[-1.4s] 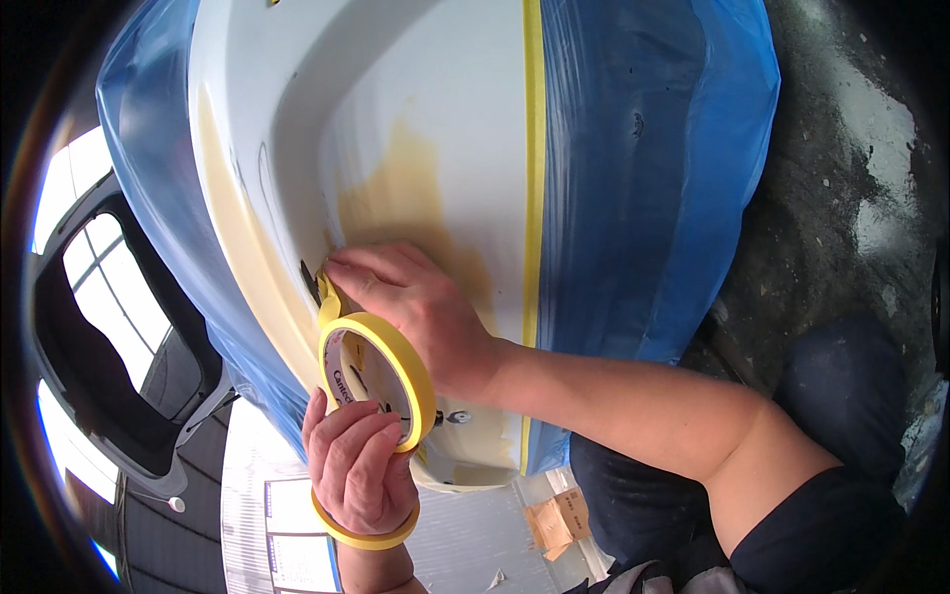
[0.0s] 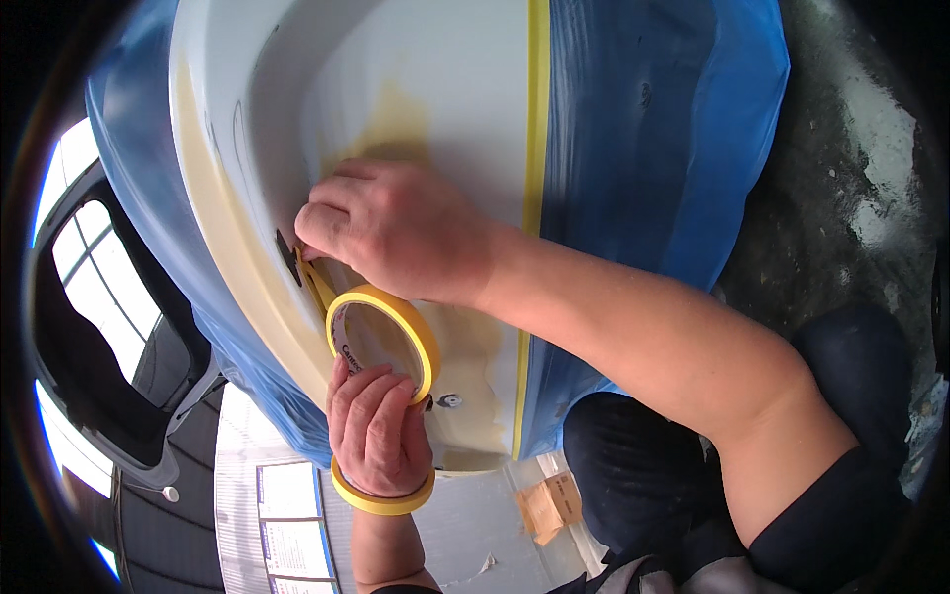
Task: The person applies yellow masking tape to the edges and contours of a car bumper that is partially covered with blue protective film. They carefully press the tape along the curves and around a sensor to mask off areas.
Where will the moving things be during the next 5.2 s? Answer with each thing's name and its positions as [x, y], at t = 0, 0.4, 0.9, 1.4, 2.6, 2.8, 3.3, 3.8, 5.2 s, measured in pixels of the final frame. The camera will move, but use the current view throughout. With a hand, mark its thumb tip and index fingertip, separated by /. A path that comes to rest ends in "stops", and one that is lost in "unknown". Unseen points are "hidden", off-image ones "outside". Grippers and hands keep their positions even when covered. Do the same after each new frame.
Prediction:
yellow masking tape roll: [382, 349] [397, 370] [388, 365] [399, 363] [409, 371] [419, 363] [628, 417] [493, 437] [407, 375]
left hand: [416, 393]/[407, 382] [437, 399]/[426, 393] [427, 395]/[413, 390] [451, 387]/[434, 380] [465, 366]/[451, 373] [472, 353]/[459, 364] [648, 454]/[634, 454] [536, 469]/[522, 465] [447, 410]/[432, 405]
right hand: [324, 245]/[324, 237] [330, 243]/[324, 239] [348, 277]/[358, 274] [348, 296]/[341, 291] [355, 324]/[335, 292] [353, 327]/[342, 293] [334, 266]/[329, 257] [357, 324]/[399, 287] [359, 305]/[347, 284]

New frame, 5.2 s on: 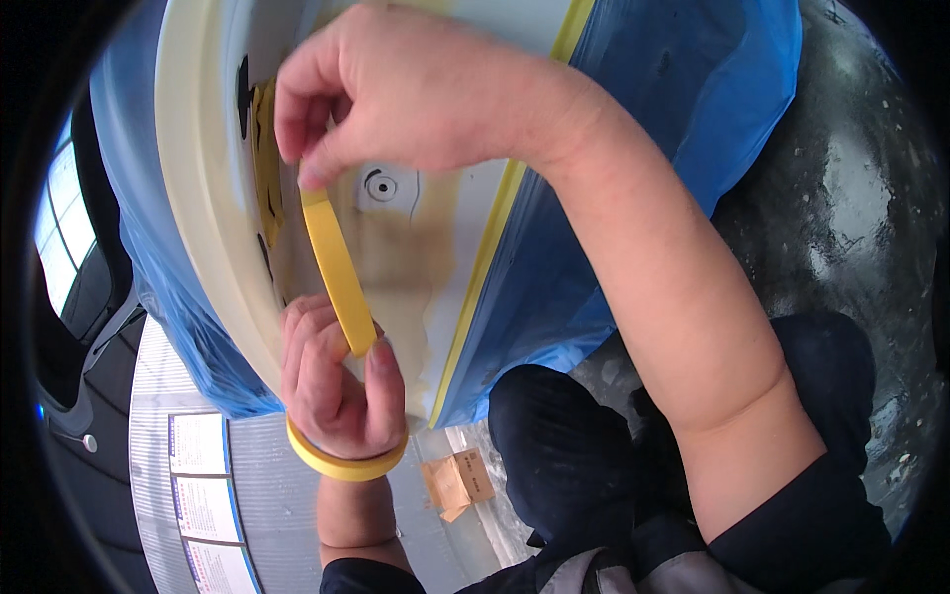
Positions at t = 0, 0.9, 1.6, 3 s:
yellow masking tape roll: [343, 290] [329, 318] [332, 311] [338, 311]
left hand: [385, 341]/[368, 332] [354, 352]/[375, 334] [342, 344]/[367, 323] [375, 334]/[369, 317]
right hand: [306, 185]/[298, 160] [288, 67]/[307, 71] [307, 96]/[310, 110] [280, 187]/[272, 182]

